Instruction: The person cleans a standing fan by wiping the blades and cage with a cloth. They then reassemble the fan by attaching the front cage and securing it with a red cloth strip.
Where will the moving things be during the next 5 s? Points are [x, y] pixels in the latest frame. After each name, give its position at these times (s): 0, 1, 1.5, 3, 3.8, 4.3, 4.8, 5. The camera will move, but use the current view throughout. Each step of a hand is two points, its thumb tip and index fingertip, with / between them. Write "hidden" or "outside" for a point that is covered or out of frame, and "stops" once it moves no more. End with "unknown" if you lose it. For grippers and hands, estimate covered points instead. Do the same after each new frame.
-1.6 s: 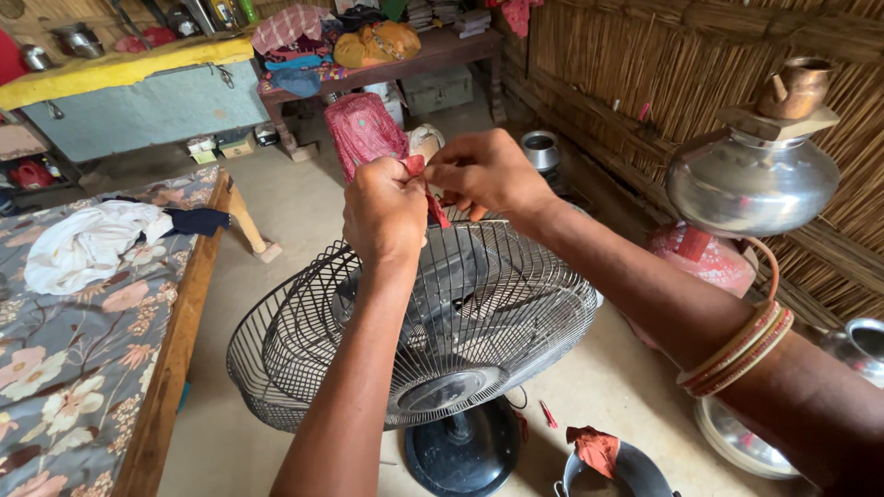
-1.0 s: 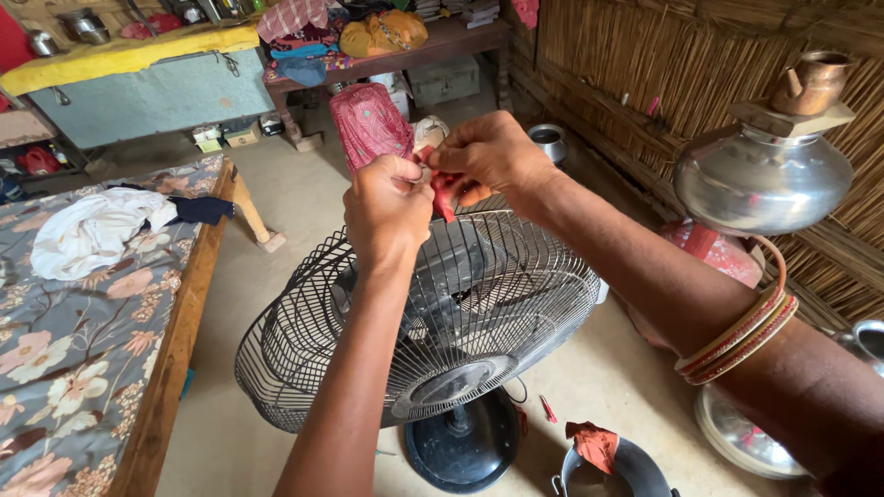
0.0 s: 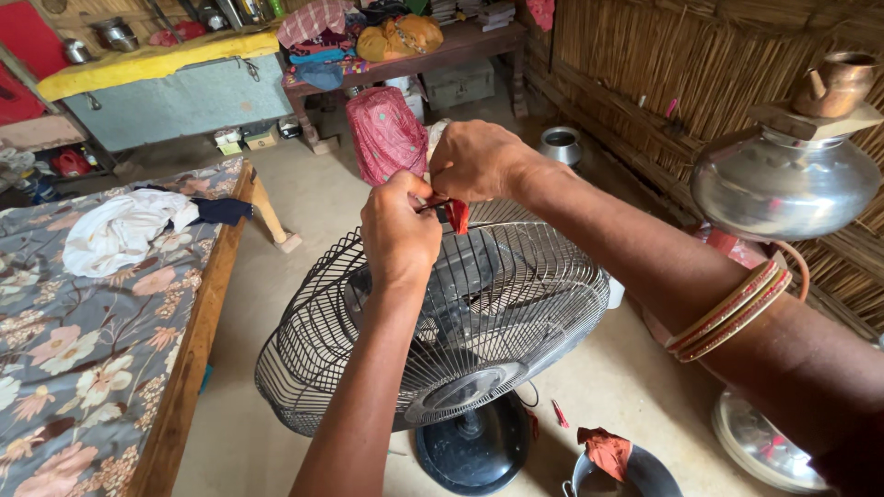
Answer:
black wire front fan cage: [439, 331] [430, 333] [431, 336] [425, 339] [427, 341] [428, 339] [418, 337] [427, 337]
left hand: [424, 208]/[425, 193] [419, 209]/[424, 197] [424, 213]/[426, 195] [426, 209]/[441, 203] [428, 203]/[442, 195] [423, 207]/[444, 206] [422, 210]/[440, 198] [430, 209]/[439, 206]
right hand: [444, 186]/[438, 189] [444, 194]/[433, 200] [425, 196]/[444, 195] [458, 213]/[442, 186] [457, 216]/[447, 199] [457, 219]/[428, 191] [453, 225]/[436, 199] [451, 226]/[435, 201]

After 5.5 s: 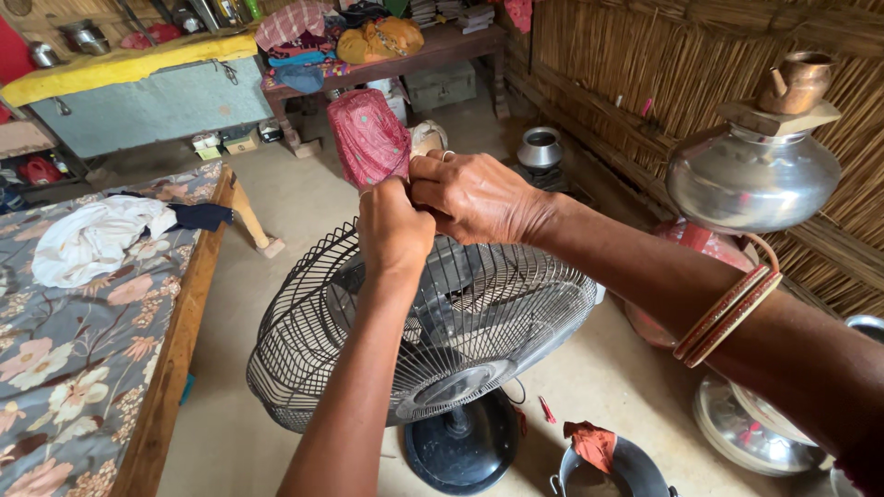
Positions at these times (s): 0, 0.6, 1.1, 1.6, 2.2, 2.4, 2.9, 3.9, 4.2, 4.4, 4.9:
black wire front fan cage: [428, 331] [426, 337] [431, 334] [428, 333] [427, 336] [425, 336] [425, 336] [440, 328] stops
red cloth strip: hidden [439, 210] [431, 207] [441, 220] [435, 217] [435, 217] [440, 230] [444, 213] stops
left hand: [415, 209]/[411, 197] [410, 211]/[418, 194] [412, 215]/[416, 203] [419, 202]/[422, 216] [421, 215]/[409, 231] [419, 216]/[403, 233] [413, 212]/[402, 230] [415, 216]/[407, 214] [417, 219]/[414, 219] [420, 216]/[422, 226] [429, 227]/[432, 238]
right hand: [437, 222]/[426, 200] [438, 218]/[435, 206] [440, 227]/[436, 211] [438, 216]/[441, 208] [462, 207]/[443, 209] [468, 215]/[458, 213] [454, 239]/[428, 226] [455, 236]/[439, 222] [452, 230]/[427, 219] [447, 223]/[431, 214] [448, 227]/[426, 211]

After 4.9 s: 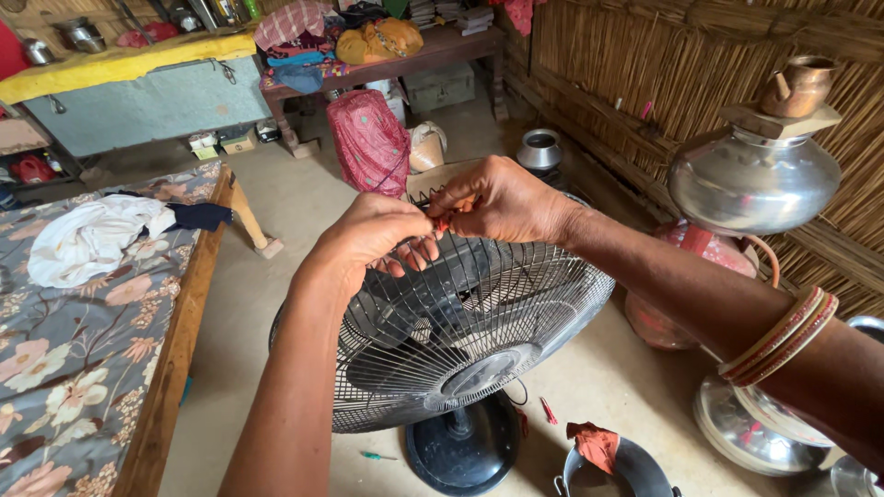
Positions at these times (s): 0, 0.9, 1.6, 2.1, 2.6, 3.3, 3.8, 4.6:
red cloth strip: [446, 218] [452, 215] [462, 197] [452, 206] [441, 205] [450, 197] [452, 206] [447, 219]
left hand: [430, 229]/[433, 240] [432, 233]/[428, 234] [443, 242]/[428, 209] [437, 221]/[423, 221] [424, 208]/[415, 208] [429, 190]/[415, 177] [432, 188]/[421, 181] [436, 199]/[414, 168]
right hand: [448, 229]/[427, 213] [453, 232]/[440, 224] [449, 219]/[452, 207] [454, 223]/[436, 213] [447, 219]/[435, 195] [452, 218]/[433, 191] [463, 220]/[438, 191] [449, 210]/[449, 194]

